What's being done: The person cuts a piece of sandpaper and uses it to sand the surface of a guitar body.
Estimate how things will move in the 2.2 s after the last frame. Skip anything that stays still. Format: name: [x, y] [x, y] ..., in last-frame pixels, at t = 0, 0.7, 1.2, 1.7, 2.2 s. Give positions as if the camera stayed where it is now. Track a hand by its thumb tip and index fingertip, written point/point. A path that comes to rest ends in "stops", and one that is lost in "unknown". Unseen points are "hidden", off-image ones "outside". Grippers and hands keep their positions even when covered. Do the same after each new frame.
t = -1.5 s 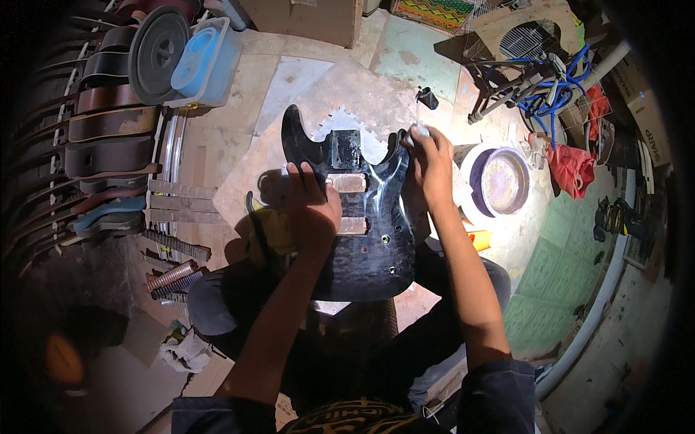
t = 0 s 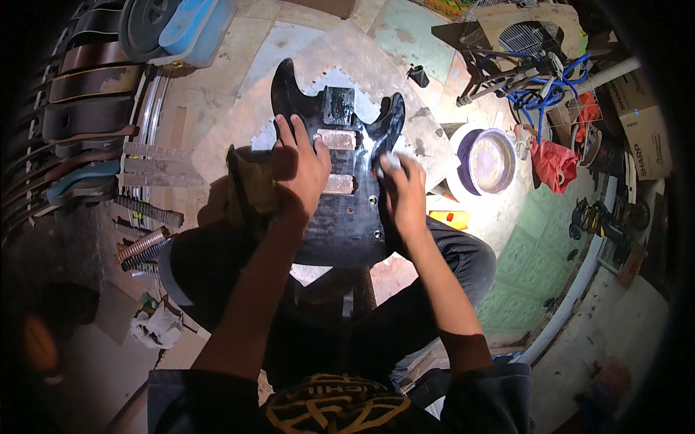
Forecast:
small folded piece of sandpaper: [390, 162] [386, 174] [394, 196] [398, 188] [399, 146]
right hand: [388, 182]/[383, 160] [386, 194]/[380, 172] [390, 212]/[384, 194] [395, 203]/[389, 185] [394, 165]/[391, 142]

